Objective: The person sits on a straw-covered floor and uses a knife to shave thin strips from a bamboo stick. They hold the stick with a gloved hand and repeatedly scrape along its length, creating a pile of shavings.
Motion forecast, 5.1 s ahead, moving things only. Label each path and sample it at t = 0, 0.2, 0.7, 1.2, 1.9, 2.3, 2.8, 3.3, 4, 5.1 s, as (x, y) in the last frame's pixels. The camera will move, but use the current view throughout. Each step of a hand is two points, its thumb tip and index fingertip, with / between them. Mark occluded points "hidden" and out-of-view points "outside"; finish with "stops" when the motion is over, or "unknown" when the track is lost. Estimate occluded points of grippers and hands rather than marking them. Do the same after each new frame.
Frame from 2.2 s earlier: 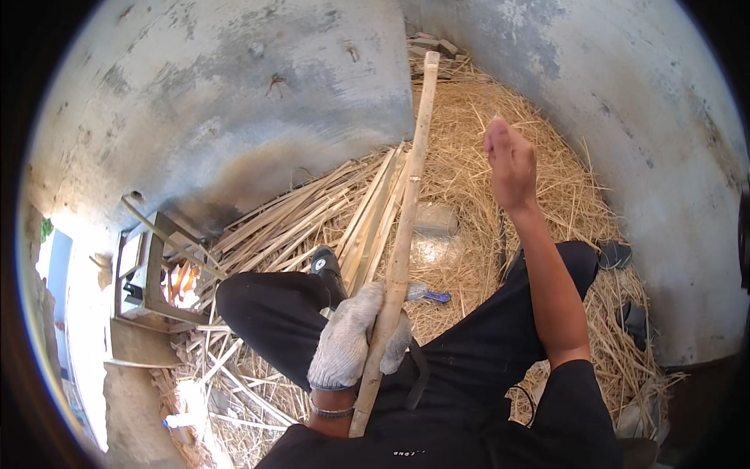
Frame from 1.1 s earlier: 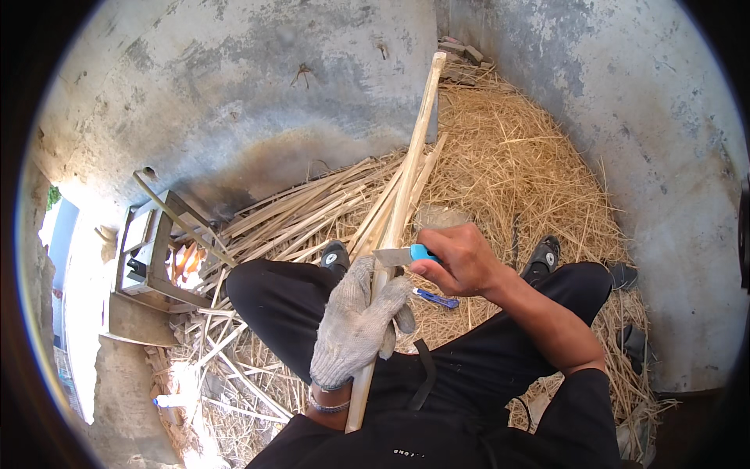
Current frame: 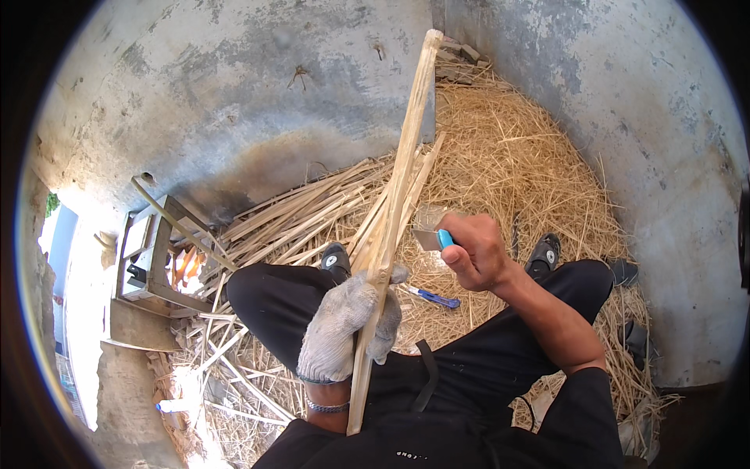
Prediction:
long bamboo stick: (389, 232) (385, 235) (398, 242) (425, 246) (426, 259) (429, 254) (441, 254) (424, 235) (442, 239) (400, 251)
turquoise-handled utility knife: (444, 239) (436, 246) (423, 246) (446, 255) (457, 224) (462, 208) (519, 150) (474, 211) (501, 193) (447, 152)
left hand: (366, 289)/(398, 276) (383, 299)/(388, 299) (417, 295)/(399, 293) (430, 315)/(414, 318) (431, 328)/(415, 322) (436, 329)/(421, 326) (430, 323)/(433, 315) (424, 306)/(419, 302) (414, 292)/(440, 292) (400, 288)/(402, 302)
right hand: (433, 255)/(446, 247) (423, 263)/(445, 252) (408, 257)/(444, 246) (439, 270)/(463, 259) (537, 102)/(529, 140) (453, 221)/(468, 223) (520, 155)/(514, 181) (449, 218)/(453, 225) (471, 195)/(449, 209) (447, 157)/(453, 169)

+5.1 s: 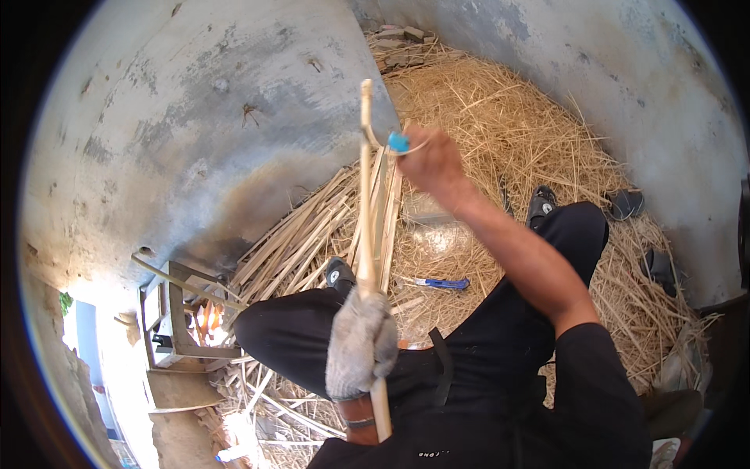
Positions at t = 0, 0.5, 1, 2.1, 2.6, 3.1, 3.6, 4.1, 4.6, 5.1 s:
long bamboo stick: (367, 258) (391, 255) (344, 264) (346, 245) (358, 255) (379, 255) (367, 261) (354, 267) (370, 273) (376, 272)
turquoise-handled utility knife: (398, 143) (428, 115) (411, 149) (437, 101) (388, 224) (399, 226) (382, 222) (417, 185) (408, 139) (399, 162)
left hand: (376, 294)/(384, 306) (398, 307)/(407, 322) (339, 318)/(366, 337) (333, 274)/(355, 299) (344, 277)/(368, 306) (362, 287)/(384, 317) (356, 285)/(379, 311) (344, 298)/(368, 325) (360, 306)/(384, 334) (362, 312)/(387, 342)
right hand: (400, 148)/(410, 158) (431, 117)/(439, 129) (386, 155)/(404, 157) (423, 116)/(438, 123) (374, 248)/(407, 224) (388, 242)/(418, 229) (369, 244)/(407, 215) (409, 194)/(426, 196) (393, 153)/(424, 161) (385, 176)/(415, 180)

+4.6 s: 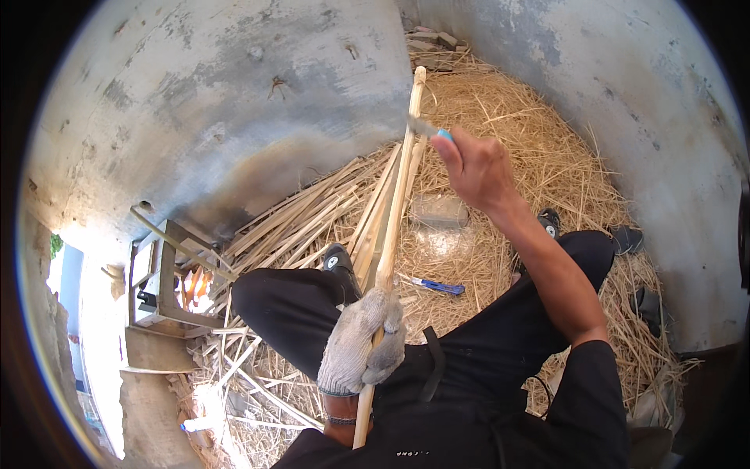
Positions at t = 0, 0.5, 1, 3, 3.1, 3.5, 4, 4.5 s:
long bamboo stick: (388, 256) (393, 256) (416, 258) (397, 244) (396, 246) (399, 241) (389, 239) (378, 243)
turquoise-handled utility knife: (443, 136) (431, 155) (476, 107) (436, 229) (433, 233) (428, 222) (417, 214) (428, 218)
left hand: (372, 287)/(391, 318) (373, 293)/(392, 327) (401, 305)/(411, 333) (391, 296)/(402, 310) (391, 296)/(403, 311) (388, 295)/(401, 320) (382, 291)/(395, 315) (362, 291)/(381, 320)
right hand: (427, 146)/(453, 160) (417, 165)/(442, 177) (460, 106)/(487, 122) (428, 239)/(446, 235) (425, 243)/(443, 236) (408, 238)/(439, 231) (405, 225)/(441, 218) (422, 223)/(440, 221)

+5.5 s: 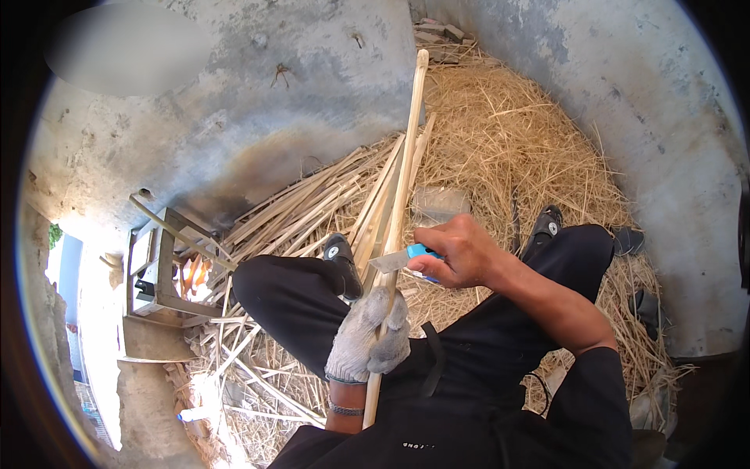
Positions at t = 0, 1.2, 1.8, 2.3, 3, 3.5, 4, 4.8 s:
long bamboo stick: (394, 238) (410, 252) (394, 254) (390, 244) (397, 257) (401, 259) (384, 253) (376, 243)
turquoise-handled utility knife: (416, 252) (489, 106) (414, 237) (436, 228) (462, 132) (487, 104) (455, 135) (453, 148)
left hand: (374, 289)/(392, 321) (397, 316)/(403, 340) (392, 301)/(396, 320) (375, 301)/(389, 331) (383, 308)/(393, 338) (383, 321)/(394, 350) (367, 315)/(382, 343) (357, 307)/(375, 335)
right hand: (405, 271)/(434, 256) (473, 117)/(484, 144) (399, 250)/(430, 238) (426, 230)/(451, 226) (443, 125)/(455, 139) (496, 99)/(488, 137) (455, 140)/(459, 157) (437, 161)/(459, 159)

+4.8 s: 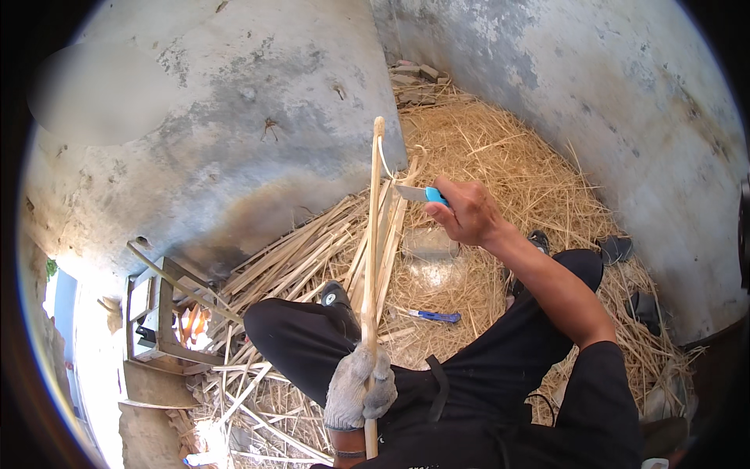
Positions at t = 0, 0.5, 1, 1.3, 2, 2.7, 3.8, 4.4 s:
long bamboo stick: (370, 287) (415, 291) (397, 287) (409, 288) (286, 365) (404, 313) (373, 313) (404, 316)
turquoise-handled utility knife: (432, 195) (483, 117) (427, 190) (448, 154) (636, 154) (447, 192) (455, 220) (447, 191)
left hand: (359, 345)/(377, 370) (396, 350)/(406, 378) (381, 345)/(395, 371) (400, 351)/(407, 373) (320, 430)/(320, 440) (396, 381)/(400, 404) (370, 380)/(376, 404) (392, 371)/(396, 394)
right hand: (418, 209)/(438, 203) (473, 126)/(481, 138) (429, 197)/(442, 197) (433, 158)/(457, 163) (589, 135)/(583, 160) (443, 192)/(459, 197) (438, 232)/(451, 218) (443, 196)/(456, 197)

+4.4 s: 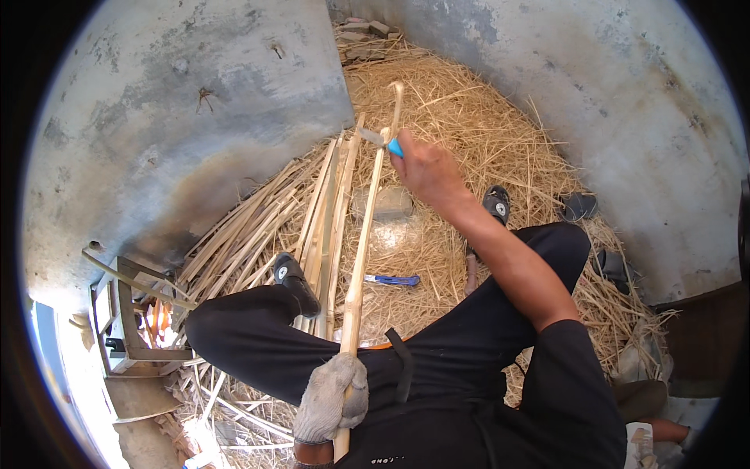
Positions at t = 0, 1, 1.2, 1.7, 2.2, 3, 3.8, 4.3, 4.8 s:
long bamboo stick: (355, 293) (335, 298) (352, 296) (306, 321) (357, 280) (331, 263) (346, 275) (342, 271) (356, 280)
turquoise-handled utility knife: (395, 147) (400, 164) (413, 145) (516, 97) (429, 132) (355, 249) (405, 125) (360, 212) (398, 130)
left hand: (349, 356)/(358, 381) (333, 355)/(347, 379) (347, 356)/(358, 380) (313, 371)/(327, 391) (353, 352)/(367, 374) (323, 312)/(348, 339) (349, 339)/(357, 360) (334, 328)/(354, 355) (354, 345)/(365, 370)
right hand: (391, 153)/(406, 153) (375, 173)/(386, 165) (381, 150)/(388, 148) (489, 89)/(492, 106) (404, 133)/(396, 141) (350, 249)/(365, 240) (395, 138)/(407, 147) (359, 210)/(370, 204) (400, 120)/(408, 130)

